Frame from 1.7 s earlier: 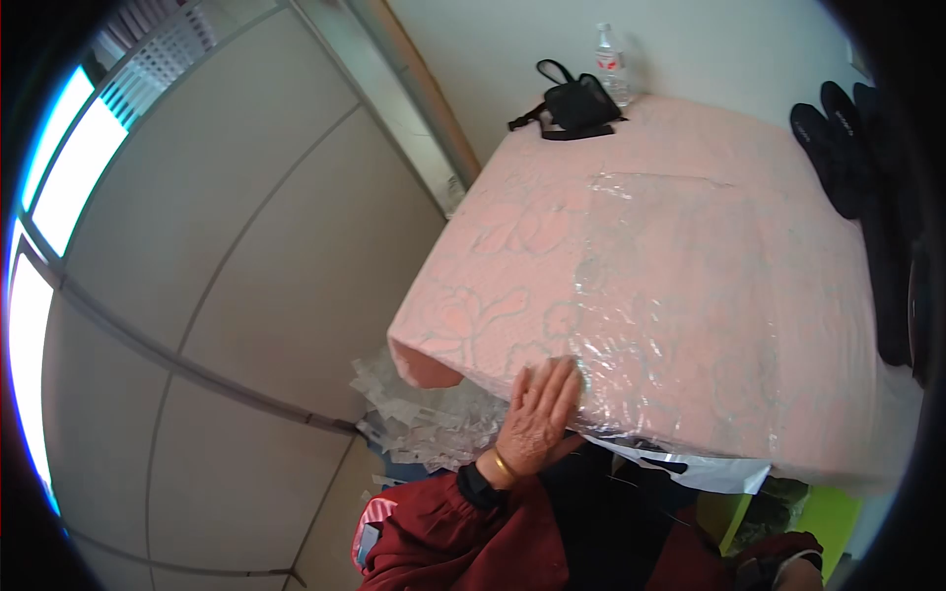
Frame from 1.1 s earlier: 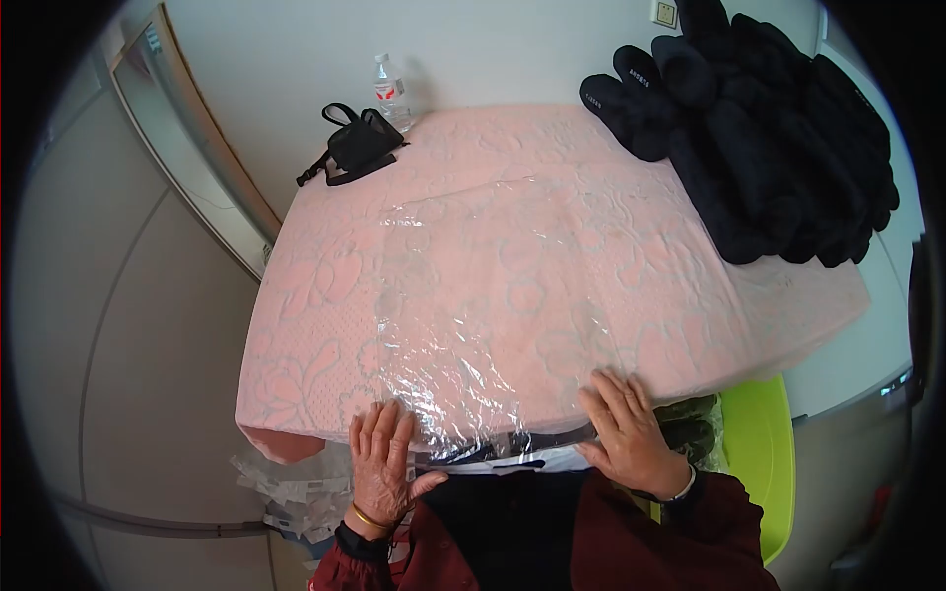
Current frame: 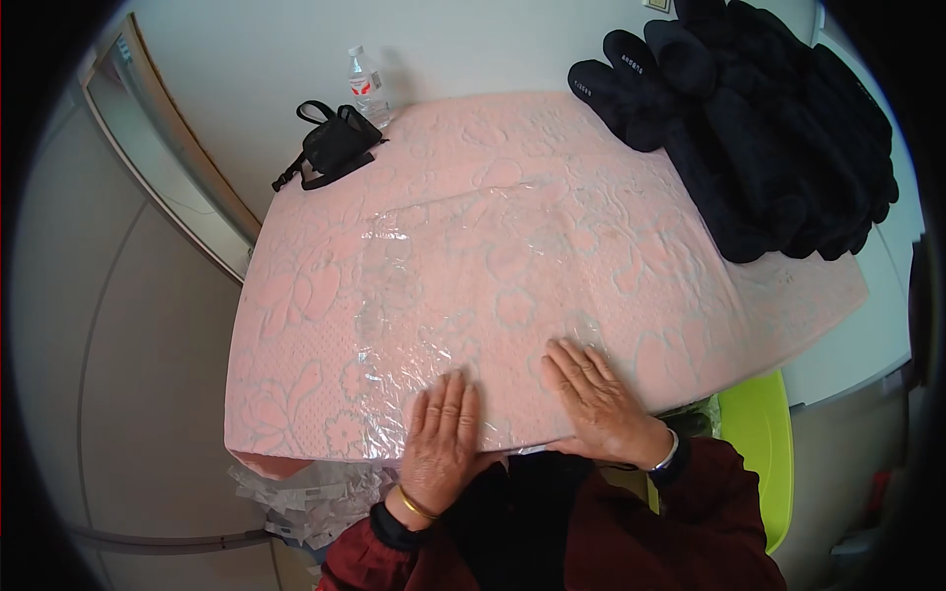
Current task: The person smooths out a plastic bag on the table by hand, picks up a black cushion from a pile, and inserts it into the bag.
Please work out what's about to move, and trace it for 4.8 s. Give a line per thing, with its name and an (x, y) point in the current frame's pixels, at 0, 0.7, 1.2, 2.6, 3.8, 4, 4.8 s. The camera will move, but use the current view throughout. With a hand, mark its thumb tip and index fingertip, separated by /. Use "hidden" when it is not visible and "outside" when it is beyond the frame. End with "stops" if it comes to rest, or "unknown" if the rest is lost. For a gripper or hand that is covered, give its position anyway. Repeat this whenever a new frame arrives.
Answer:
clear plastic bag with white handle strip: (476, 331) (483, 370) (483, 370) (487, 397) (488, 426) (485, 416) (492, 459)
left hand: (499, 451)/(471, 383) (435, 494)/(385, 438) (545, 472)/(501, 389) (536, 476)/(491, 392) (545, 461)/(504, 387) (489, 454)/(441, 379) (431, 481)/(377, 420)
right hand: (550, 450)/(546, 362) (586, 486)/(602, 412) (529, 459)/(535, 376) (534, 467)/(545, 378) (519, 467)/(531, 373) (552, 451)/(571, 351) (572, 472)/(599, 385)

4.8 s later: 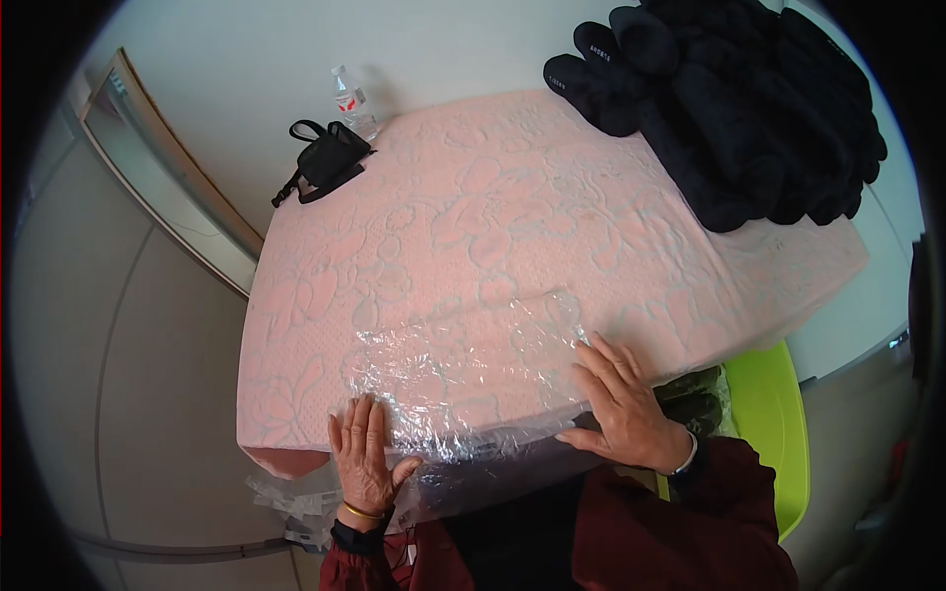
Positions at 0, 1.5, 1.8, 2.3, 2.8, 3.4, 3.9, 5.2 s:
clear plastic bag with white handle strip: (479, 431) (474, 428) (474, 427) (471, 421) (478, 417) (512, 292) (520, 319) (505, 317)
left hand: (428, 461)/(375, 405) (416, 408)/(363, 359) (500, 430)/(467, 358) (395, 439)/(346, 390) (427, 489)/(426, 477) (363, 462)/(309, 422) (407, 453)/(402, 439) (365, 430)/(363, 415)

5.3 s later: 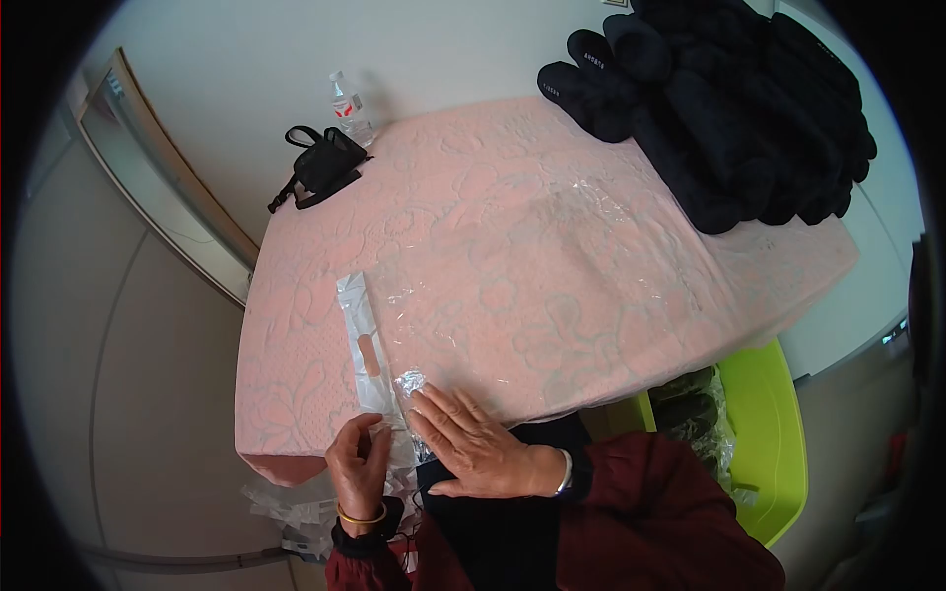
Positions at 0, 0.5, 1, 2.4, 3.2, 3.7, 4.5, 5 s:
clear plastic bag with white handle strip: (510, 316) (497, 313) (465, 330) (465, 356) (461, 341) (455, 351) (466, 346) (463, 348)
left hand: (378, 433)/(378, 422) (375, 428)/(374, 419) (328, 433)/(321, 420) (382, 470)/(335, 418) (418, 430)/(367, 370) (364, 430)/(319, 383) (439, 385)/(401, 324) (371, 364)/(329, 317)
right hand: (430, 487)/(414, 412) (576, 368)/(578, 310) (605, 393)/(608, 337) (601, 416)/(609, 353) (567, 415)/(572, 329) (598, 389)/(612, 308) (566, 393)/(558, 319) (581, 349)/(579, 285)

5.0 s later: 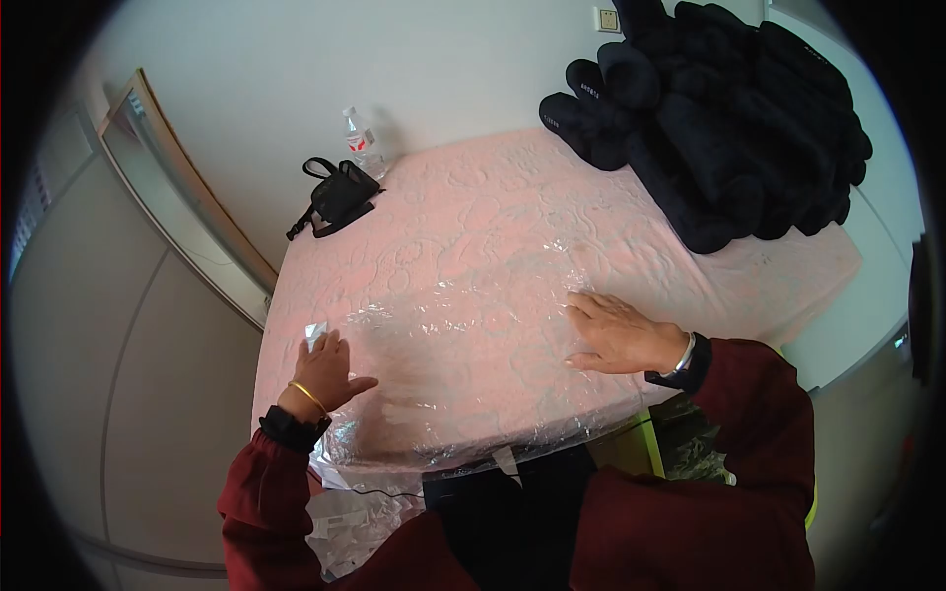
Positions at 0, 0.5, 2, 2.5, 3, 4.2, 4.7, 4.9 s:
clear plastic bag with white handle strip: (464, 366) (467, 357) (449, 317) (451, 324) (453, 321) (457, 326) (456, 321) (454, 316)
left hand: (381, 380)/(343, 337) (503, 364)/(475, 303) (454, 453)/(452, 414) (407, 461)/(399, 439) (529, 435)/(489, 370) (477, 459)/(433, 412) (485, 450)/(440, 389) (455, 444)/(402, 389)
right hand: (572, 367)/(572, 308) (507, 352)/(502, 293) (567, 368)/(580, 351) (553, 383)/(555, 367) (517, 431)/(513, 365) (528, 460)/(520, 412) (504, 446)/(509, 372) (518, 434)/(531, 361)

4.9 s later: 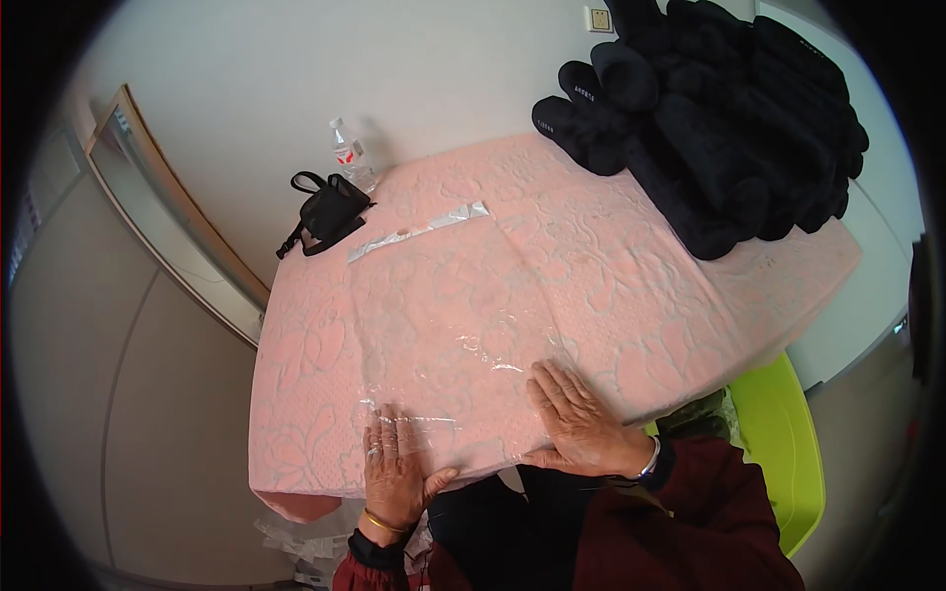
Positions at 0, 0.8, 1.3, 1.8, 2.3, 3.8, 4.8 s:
clear plastic bag with white handle strip: (452, 340) (463, 350) (462, 357) (475, 366) (473, 350) (473, 372) (474, 395)
right hand: (525, 461)/(536, 384) (502, 465)/(497, 412) (531, 446)/(546, 383) (559, 437)/(553, 400) (561, 461)/(569, 375) (573, 455)/(575, 367) (549, 467)/(552, 378)

